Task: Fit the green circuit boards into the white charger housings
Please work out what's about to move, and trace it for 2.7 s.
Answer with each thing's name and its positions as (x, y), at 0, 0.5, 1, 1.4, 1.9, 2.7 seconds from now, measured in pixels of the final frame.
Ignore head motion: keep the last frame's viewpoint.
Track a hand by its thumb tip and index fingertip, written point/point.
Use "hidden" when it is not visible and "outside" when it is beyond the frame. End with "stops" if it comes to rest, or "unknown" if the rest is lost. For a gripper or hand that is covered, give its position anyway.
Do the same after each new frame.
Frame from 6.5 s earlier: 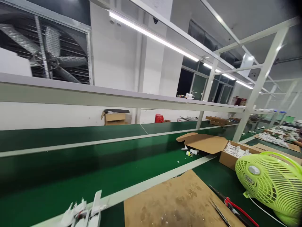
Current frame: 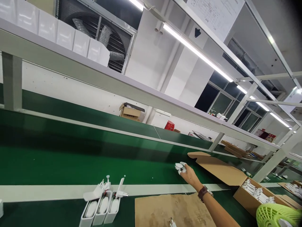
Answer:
green circuit board with plug: (180, 168) outside outside outside outside outside
right hand: (180, 172)/(179, 164) outside/(188, 221) outside outside outside outside

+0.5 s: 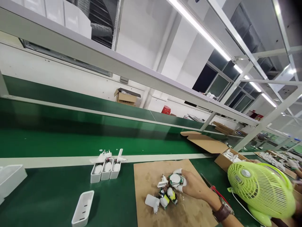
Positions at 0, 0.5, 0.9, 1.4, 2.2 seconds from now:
white charger housing: (83, 209) (83, 209) (83, 209) (79, 213) (80, 211)
green circuit board with plug: (176, 181) (131, 219) outside outside outside
right hand: (179, 185)/(174, 175) outside/(128, 206) outside/(110, 200) outside/(104, 206) (109, 223)/(102, 209)

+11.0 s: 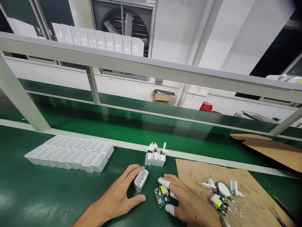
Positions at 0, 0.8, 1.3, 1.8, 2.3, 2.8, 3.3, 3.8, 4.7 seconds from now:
white charger housing: (141, 180) (145, 186) (143, 185) (144, 186) (145, 187) (145, 186) (146, 187) (146, 187) (153, 189)
green circuit board with plug: (162, 195) (157, 184) (153, 186) stops
left hand: (140, 193)/(144, 168) (142, 193)/(149, 172) (141, 189)/(146, 169) (139, 189)/(149, 173) (138, 189)/(150, 174) (141, 189)/(151, 173) (142, 189)/(152, 174) (142, 190)/(152, 174) (144, 198)/(152, 175)
right hand: (172, 210)/(159, 180) (166, 193)/(162, 176) (164, 196)/(160, 180) (165, 199)/(159, 180) (164, 199)/(159, 179) (163, 197)/(159, 178) (164, 199)/(159, 180) (163, 197)/(159, 179) (166, 196)/(158, 181)

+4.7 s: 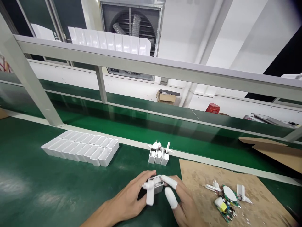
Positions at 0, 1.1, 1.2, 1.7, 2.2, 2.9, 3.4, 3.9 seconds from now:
white charger housing: (156, 185) (156, 185) (155, 185) (155, 185) (156, 184) (155, 188) (143, 170) (147, 155)
green circuit board with plug: (157, 182) (156, 181) (156, 182) (154, 184) (155, 182) (149, 174) (145, 169) (146, 151)
left hand: (148, 193)/(156, 172) (153, 192)/(146, 160) (154, 196)/(146, 160) (148, 186)/(150, 164) (149, 185)/(150, 165) (156, 197)/(153, 169) (140, 175)/(139, 154) (150, 158)/(141, 142)
right hand: (169, 192)/(161, 178) (165, 193)/(155, 183) (164, 193)/(155, 185) (163, 194)/(156, 184) (162, 193)/(152, 182) (162, 184)/(155, 184) (160, 191)/(155, 181) unknown

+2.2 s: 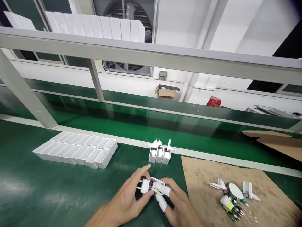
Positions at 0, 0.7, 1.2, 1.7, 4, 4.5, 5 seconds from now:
white charger housing: (157, 186) (156, 191) (142, 172) (146, 155) (140, 123) stops
green circuit board with plug: (156, 185) (149, 175) (145, 170) (146, 150) hidden hidden hidden
white charger housing: (103, 158) (103, 158) (103, 158) (103, 158) (103, 158) (124, 161) (150, 168)
left hand: (149, 188)/(150, 166) (157, 202)/(153, 171) (140, 176)/(137, 155) (150, 158)/(140, 141) (127, 116)/(113, 106) (126, 164)/(121, 170) (154, 177)/(148, 176)
right hand: (164, 196)/(153, 185) (164, 187)/(156, 185) (161, 195)/(156, 183) unknown

